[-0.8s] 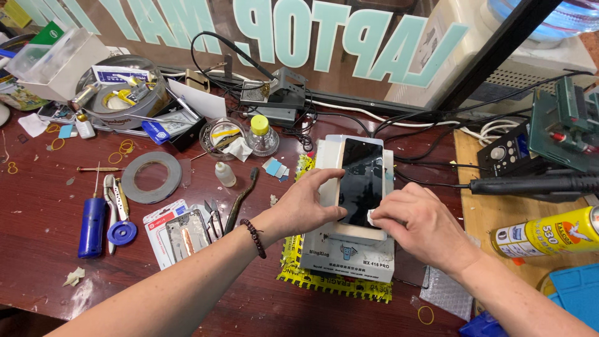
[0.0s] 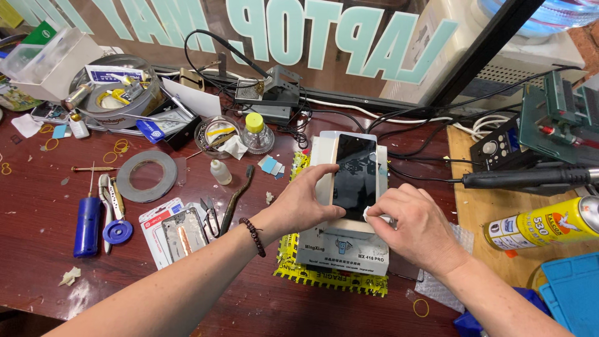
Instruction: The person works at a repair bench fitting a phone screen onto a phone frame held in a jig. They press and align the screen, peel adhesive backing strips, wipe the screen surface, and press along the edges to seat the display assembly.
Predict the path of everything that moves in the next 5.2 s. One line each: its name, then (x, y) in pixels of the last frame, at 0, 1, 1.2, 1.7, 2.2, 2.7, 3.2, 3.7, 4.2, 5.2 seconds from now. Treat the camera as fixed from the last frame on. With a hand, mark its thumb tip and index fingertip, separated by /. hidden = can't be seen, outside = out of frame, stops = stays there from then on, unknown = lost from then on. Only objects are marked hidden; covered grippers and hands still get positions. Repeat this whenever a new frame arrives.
small white cleaning wipe: (369, 214) (349, 214) (380, 217) (391, 222) (427, 207) (457, 210) (577, 198) (574, 199) (434, 188) (369, 199)
left hand: (341, 215)/(335, 166) (332, 205)/(335, 169) (338, 206)/(339, 166) (340, 208)/(341, 168) (338, 163)/(338, 148) (459, 214)/(460, 200) (461, 216)/(460, 207) (427, 182)/(429, 178) (329, 205)/(329, 165) (343, 218)/(338, 171)
right hand: (370, 219)/(371, 217) (348, 212)/(352, 215) (377, 217)/(382, 218) (389, 221)/(396, 223) (445, 199)/(436, 195) (461, 224)/(458, 212) (580, 200)/(586, 195) (579, 204)/(580, 204) (443, 185)/(445, 173) (373, 203)/(373, 200)

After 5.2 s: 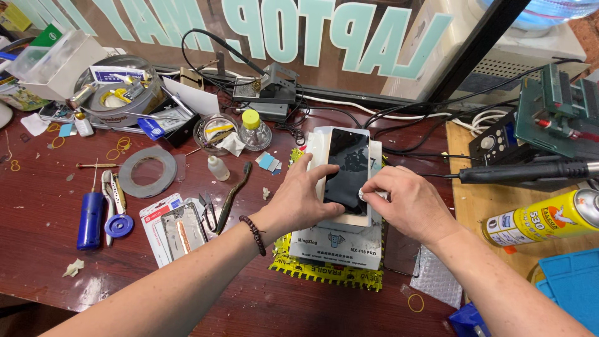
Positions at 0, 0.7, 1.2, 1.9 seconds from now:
small white cleaning wipe: (365, 195) (370, 201) (384, 202) (378, 188)
right hand: (369, 199)/(369, 195) (371, 205)/(373, 200) (382, 205)/(384, 201) (382, 189)/(383, 184)

